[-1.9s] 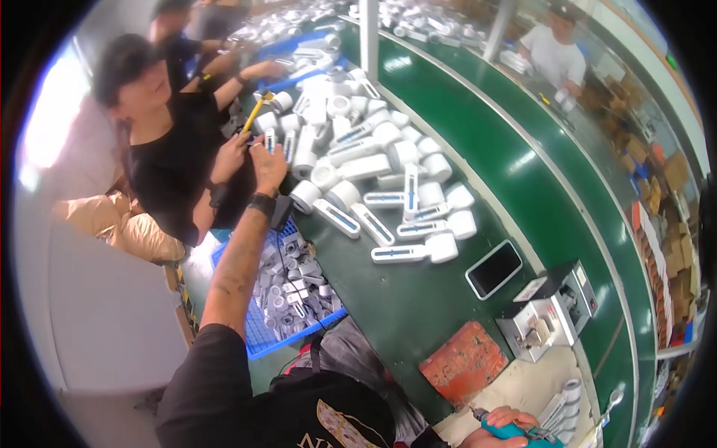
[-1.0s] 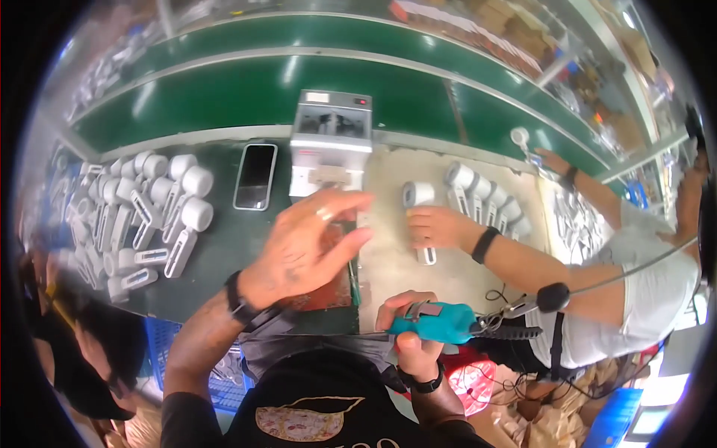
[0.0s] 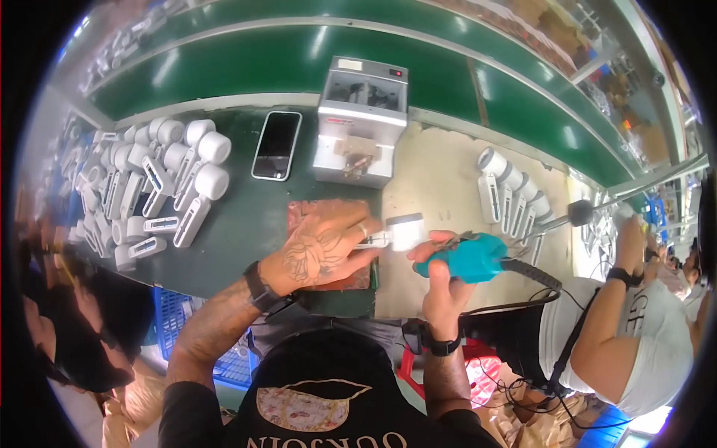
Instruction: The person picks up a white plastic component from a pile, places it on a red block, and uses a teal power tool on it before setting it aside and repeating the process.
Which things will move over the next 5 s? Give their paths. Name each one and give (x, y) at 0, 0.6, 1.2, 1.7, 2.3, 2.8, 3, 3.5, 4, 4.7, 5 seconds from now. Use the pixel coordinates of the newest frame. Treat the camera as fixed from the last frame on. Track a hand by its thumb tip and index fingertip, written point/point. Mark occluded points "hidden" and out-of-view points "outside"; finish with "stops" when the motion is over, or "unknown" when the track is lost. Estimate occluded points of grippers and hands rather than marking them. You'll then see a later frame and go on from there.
teal electric screwdriver: (465, 259) (439, 221) (442, 222) (457, 217) (416, 120) (436, 176) (430, 178) (426, 145) (442, 146) (453, 220) (441, 217)
white plastic handheld fan: (391, 235) (361, 243) (360, 246) (362, 239) (353, 233) (360, 230) (357, 231) (359, 230) (365, 231) stops
left hand: (373, 248)/(377, 230) (360, 252)/(357, 220) (357, 256)/(352, 237) (363, 249)/(362, 225) (363, 246)/(361, 221) (356, 244)/(362, 212) (356, 245)/(362, 213) (357, 243)/(360, 215) (358, 245)/(363, 214) (349, 250)/(358, 221) (356, 280)/(368, 221)
right hand: (438, 266)/(435, 237) (423, 231)/(405, 192) (411, 229)/(393, 179) (433, 210)/(406, 186) (379, 113)/(370, 119) (396, 174)/(391, 164) (393, 177)/(387, 174) (389, 139)/(382, 143) (409, 140)/(396, 141) (423, 226)/(411, 194) (410, 222)/(402, 198)

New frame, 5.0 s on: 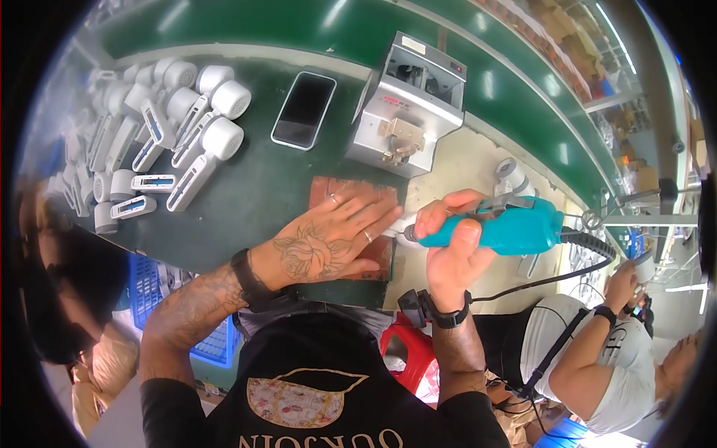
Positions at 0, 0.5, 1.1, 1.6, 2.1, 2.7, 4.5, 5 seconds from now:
teal electric screwdriver: (495, 227) (479, 222) (501, 308) (484, 293) (472, 278) (448, 272) (488, 290) (481, 268)
white plastic handheld fan: (398, 227) (391, 230) (396, 257) (85, 105) (89, 118) stops
left hand: (373, 268)/(397, 210) (373, 266)/(393, 209) (367, 254)/(380, 231) (90, 120)/(79, 118) (193, 130)/(171, 93) (150, 88)/(150, 79) (261, 259)/(287, 240) (319, 260)/(320, 208)
right hand: (472, 229)/(452, 197) (442, 228)/(429, 213) (532, 325)/(497, 278) (494, 304)/(463, 266) (472, 286)/(453, 251) (473, 276)/(455, 243) (465, 290)/(454, 257) (445, 276)/(456, 258)

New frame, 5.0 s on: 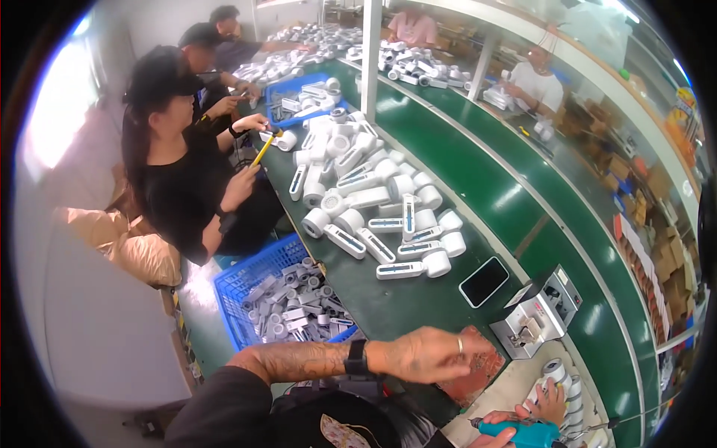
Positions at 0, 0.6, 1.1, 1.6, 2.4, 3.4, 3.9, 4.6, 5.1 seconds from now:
teal electric screwdriver: (520, 431) (523, 435) outside outside (534, 413) (571, 327) (559, 366) (574, 347) (569, 370)
white plastic handheld fan: hidden hidden (550, 361) (535, 353) (500, 374) (491, 369) (492, 372) stops
left hand: (465, 364)/(486, 339) (510, 311)/(515, 306) (536, 388)/(541, 376) (527, 389)/(529, 374) (480, 372)/(502, 362) (481, 378)/(500, 361) (481, 379)/(499, 360) (481, 377)/(499, 361) (484, 369)/(502, 358)
right hand: (495, 427)/(508, 419) (508, 431)/(508, 415) outside/(513, 441) outside/(511, 430) (521, 402)/(525, 389) (559, 315)/(551, 313) (549, 357)/(541, 349) (562, 332)/(554, 328) (556, 354)/(547, 347)

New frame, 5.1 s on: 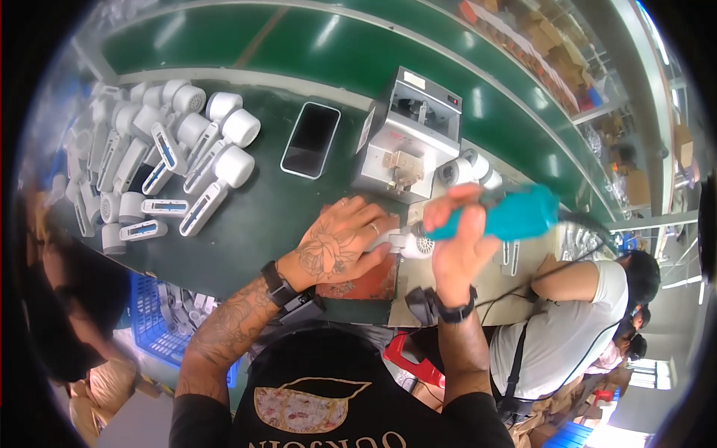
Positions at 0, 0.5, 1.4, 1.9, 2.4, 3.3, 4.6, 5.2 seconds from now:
teal electric screwdriver: (501, 217) (485, 237) (478, 291) (471, 295) (481, 310) (496, 326) (485, 238) (486, 247)
white plastic handheld fan: (401, 242) (393, 240) (166, 164) (69, 168) hidden hidden hidden hidden
white plastic handheld fan: (455, 175) (455, 175) (455, 175) (455, 175) (455, 175) (465, 193) (392, 256) (392, 257)
left hand: (382, 246)/(396, 221) (381, 250)/(393, 221) (169, 197)/(167, 182) (70, 181)/(66, 183) (74, 158)/(61, 155) (466, 215)/(468, 196) (380, 265)/(390, 234) (386, 266)/(382, 253)
right hand: (469, 206)/(448, 191) (457, 236)/(440, 219) (526, 298)/(487, 268) (495, 300)/(465, 269) (488, 316)/(466, 278) (481, 338)/(469, 296) (472, 249)/(437, 209) (459, 254)/(431, 208)

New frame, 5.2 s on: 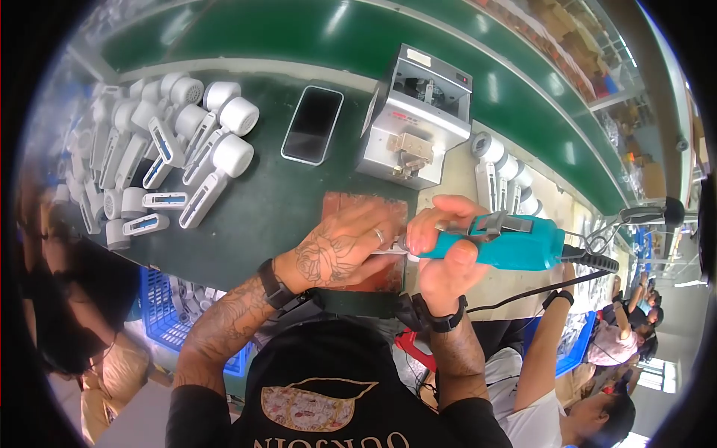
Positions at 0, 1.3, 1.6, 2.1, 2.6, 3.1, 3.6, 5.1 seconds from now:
teal electric screwdriver: (499, 243) (502, 203) (490, 205) (489, 182) (476, 137) (500, 232) (486, 228) (496, 319)
white plastic handheld fan: (395, 250) (401, 238) (400, 238) (403, 235) (398, 234) (399, 237) (393, 237) hidden
left hand: (391, 258)/(386, 244) (390, 250)/(402, 209) (390, 252)/(401, 211) (393, 251)/(395, 219) (385, 243)/(396, 211) (389, 244)/(398, 215) (387, 245)/(397, 216) (80, 156)/(73, 148)
right hand: (466, 251)/(438, 197) (472, 195)/(450, 174) (458, 199)/(440, 189) (457, 170)/(442, 167) (446, 131)/(433, 132) (469, 232)/(450, 205) (454, 227)/(439, 217) (481, 329)/(465, 284)

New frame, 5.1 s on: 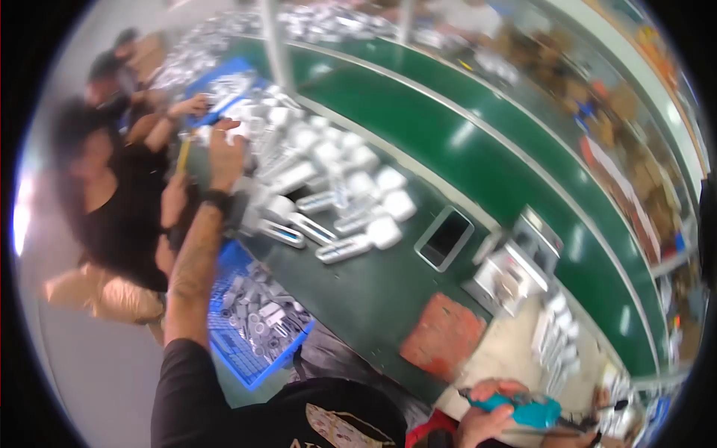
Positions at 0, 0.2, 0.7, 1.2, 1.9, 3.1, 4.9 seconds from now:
teal electric screwdriver: (518, 409) (510, 403) (509, 432) (534, 403) (556, 280) (536, 329) (539, 359)
white plastic handheld fan: (549, 319) (549, 319) (550, 307) (540, 345) (470, 336) (473, 335) (470, 343)
left hand: (232, 136)/(229, 125) (326, 156)/(336, 157) (550, 318)/(539, 305) (517, 347)/(514, 337) (456, 345)/(473, 327) (455, 345)/(475, 323) (451, 351)/(466, 332)
right hand: (507, 410)/(503, 382) (492, 406)/(492, 377) (490, 433)/(492, 404) (524, 404)/(522, 379) (547, 272)/(535, 263) (520, 321)/(508, 317) (535, 360)/(522, 344)

